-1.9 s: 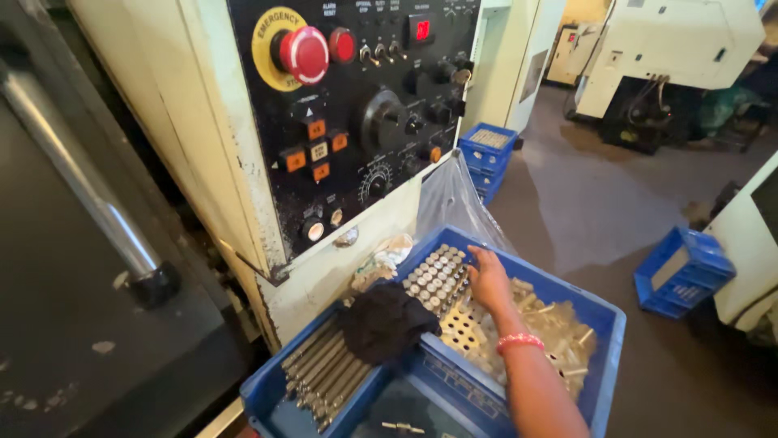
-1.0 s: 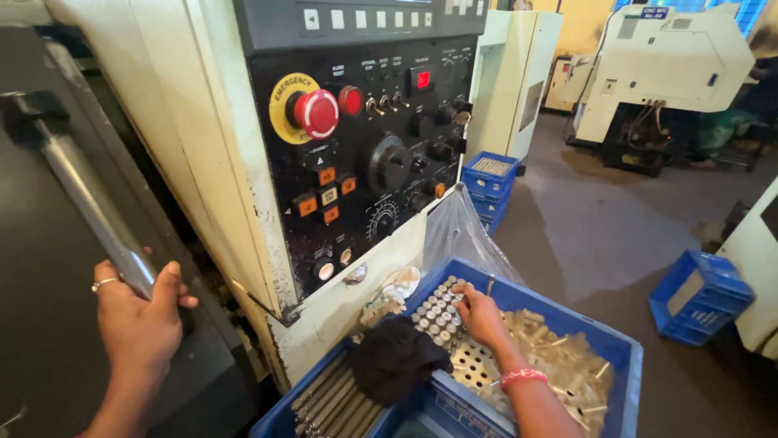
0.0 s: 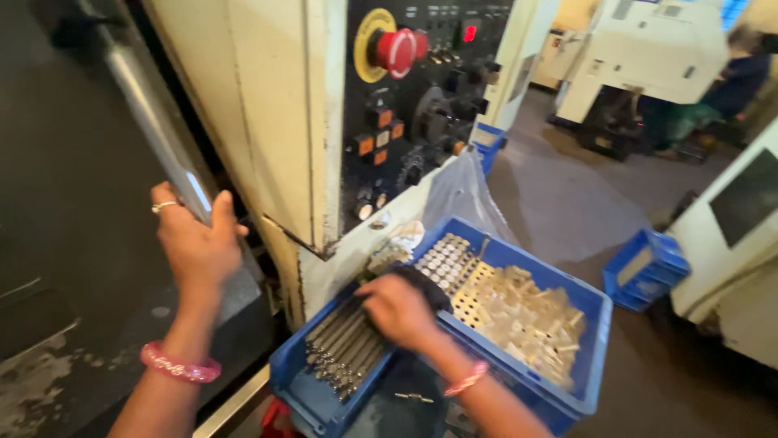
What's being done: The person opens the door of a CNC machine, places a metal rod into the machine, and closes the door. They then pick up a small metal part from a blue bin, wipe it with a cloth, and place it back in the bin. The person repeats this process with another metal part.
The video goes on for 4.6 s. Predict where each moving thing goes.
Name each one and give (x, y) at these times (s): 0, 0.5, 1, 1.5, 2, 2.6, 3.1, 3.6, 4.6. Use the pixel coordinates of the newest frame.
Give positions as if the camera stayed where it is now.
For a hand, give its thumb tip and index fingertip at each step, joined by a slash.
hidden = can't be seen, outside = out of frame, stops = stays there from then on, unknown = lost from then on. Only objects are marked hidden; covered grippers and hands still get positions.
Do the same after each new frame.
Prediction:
dark steel rod: hidden hidden hidden hidden (353, 344) (368, 332) (344, 402) (356, 431) outside
grey sliding machine door with handle: (79, 219) (99, 228) (10, 230) outside outside outside outside stops
left hand: (224, 190)/(191, 185) (219, 196)/(187, 191) (223, 196)/(190, 191) (219, 196)/(185, 189) (223, 198)/(186, 188) (241, 255)/(185, 226) outside/(308, 437) outside outside
right hand: (373, 304)/(368, 291) (330, 376)/(322, 335) (326, 357)/(339, 345) (344, 370)/(338, 363) (351, 361)/(343, 359) (373, 329)/(374, 312) (370, 371)/(370, 357) (382, 393)/(382, 380) (394, 414)/(392, 402)

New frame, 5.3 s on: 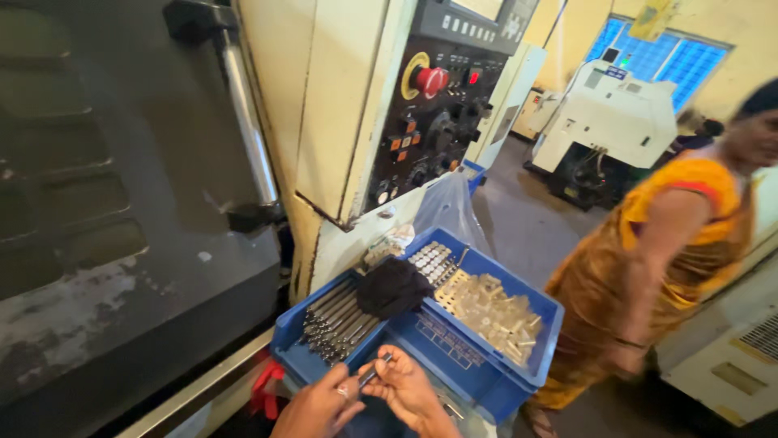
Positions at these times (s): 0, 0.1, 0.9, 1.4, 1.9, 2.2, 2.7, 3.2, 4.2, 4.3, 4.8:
dark steel rod: (370, 375) (370, 377) (366, 378) (359, 400) (480, 309) (425, 350) (418, 353) (410, 344) (405, 349) (406, 368) (387, 404)
left hand: (359, 410)/(348, 398) (355, 412)/(347, 402) (353, 415)/(342, 409) (346, 430)/(333, 420) (294, 412)/(269, 405) (302, 402)/(278, 409) (271, 408)/(261, 422) (274, 411)/(273, 423) (318, 411)/(318, 418) (335, 411)/(335, 417) (304, 416)/(304, 424)
right hand: (381, 361)/(379, 354) (380, 363)/(378, 357) (379, 359)/(379, 353) (374, 383)/(370, 386) (502, 313)/(495, 317) (434, 337)/(438, 338) (425, 339)/(427, 339) (412, 343)/(414, 339) (413, 358)/(407, 354) (409, 363)/(405, 359) (421, 357)/(422, 342)

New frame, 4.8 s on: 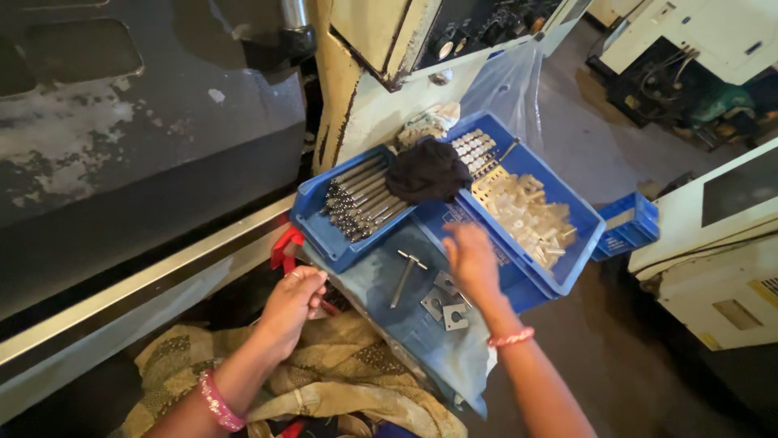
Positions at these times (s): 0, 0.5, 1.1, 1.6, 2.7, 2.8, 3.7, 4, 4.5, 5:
black cloth: (427, 172) (427, 172) (427, 172) (427, 172) (427, 172) (427, 172) (427, 172) (407, 165) (488, 120) (419, 138)
grey sliding machine door with handle: (122, 97) (122, 97) (122, 97) (122, 97) (122, 97) (122, 97) outside outside outside outside
left hand: (322, 276)/(322, 283) (296, 284)/(295, 285) (292, 286)/(303, 277) (207, 285)/(215, 278) (280, 34)/outside outside outside outside outside outside
right hand: (444, 243)/(448, 228) (470, 235)/(487, 211) (469, 236)/(487, 210) (479, 225)/(495, 205) (463, 222)/(487, 199) (461, 221)/(486, 197) (515, 69)/(525, 62) (420, 176)/(408, 143) (504, 99)/(510, 87) (428, 21)/(426, 6)

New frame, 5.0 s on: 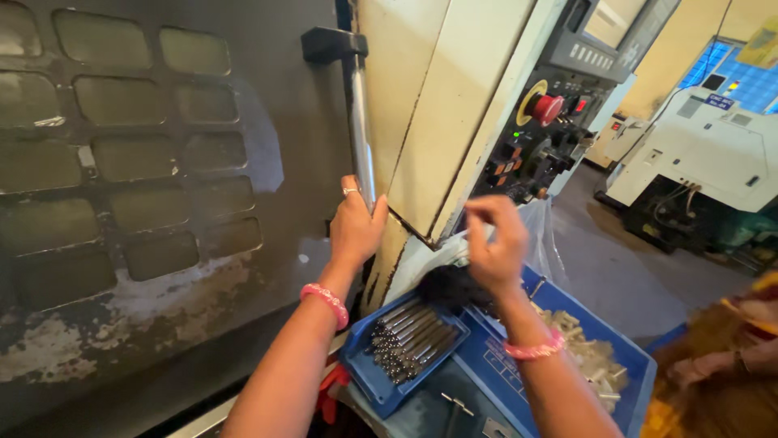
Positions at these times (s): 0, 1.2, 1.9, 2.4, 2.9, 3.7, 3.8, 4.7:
grey sliding machine door with handle: (140, 207) (233, 154) (237, 154) (232, 156) (228, 156) (175, 158) (168, 161) (164, 163)
left hand: (384, 197)/(358, 183) (387, 210)/(370, 193) (391, 217)/(373, 203) (385, 217)/(368, 204) (386, 215)/(371, 202) (378, 214)/(369, 211) (378, 214)/(369, 211) (378, 213)/(366, 200)
right hand: (473, 216)/(471, 206) (346, 147)/(373, 126) (345, 154)/(372, 131) (342, 156)/(369, 134) (344, 154)/(373, 133) (345, 154)/(372, 139) (345, 153)/(371, 139) (341, 162)/(365, 147)

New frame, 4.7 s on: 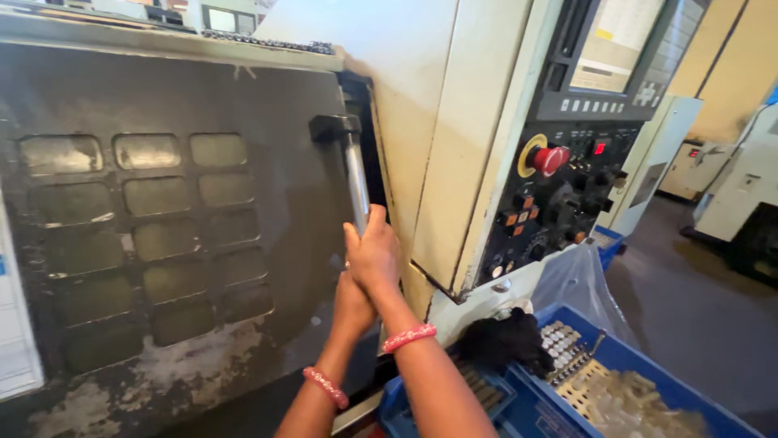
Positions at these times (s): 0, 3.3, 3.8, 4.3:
grey sliding machine door with handle: (164, 243) (191, 232) (171, 246) (167, 240)

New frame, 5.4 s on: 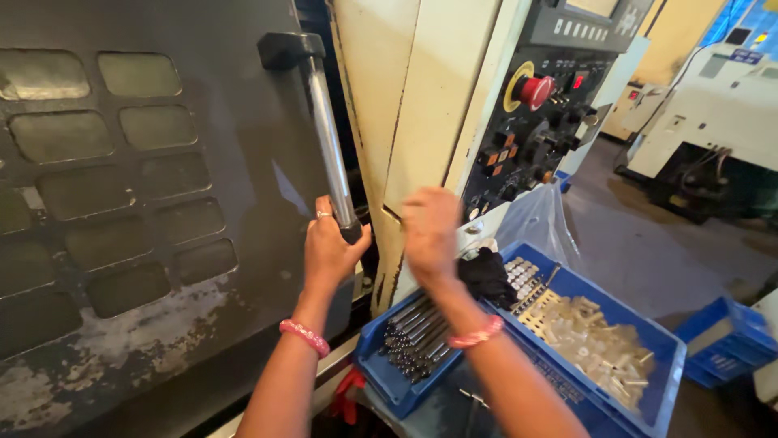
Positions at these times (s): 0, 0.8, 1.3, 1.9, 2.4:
grey sliding machine door with handle: (122, 207) (148, 213) (236, 239) (274, 244) (261, 246)
right hand: (406, 208)/(410, 201) (473, 208)/(479, 210) stops

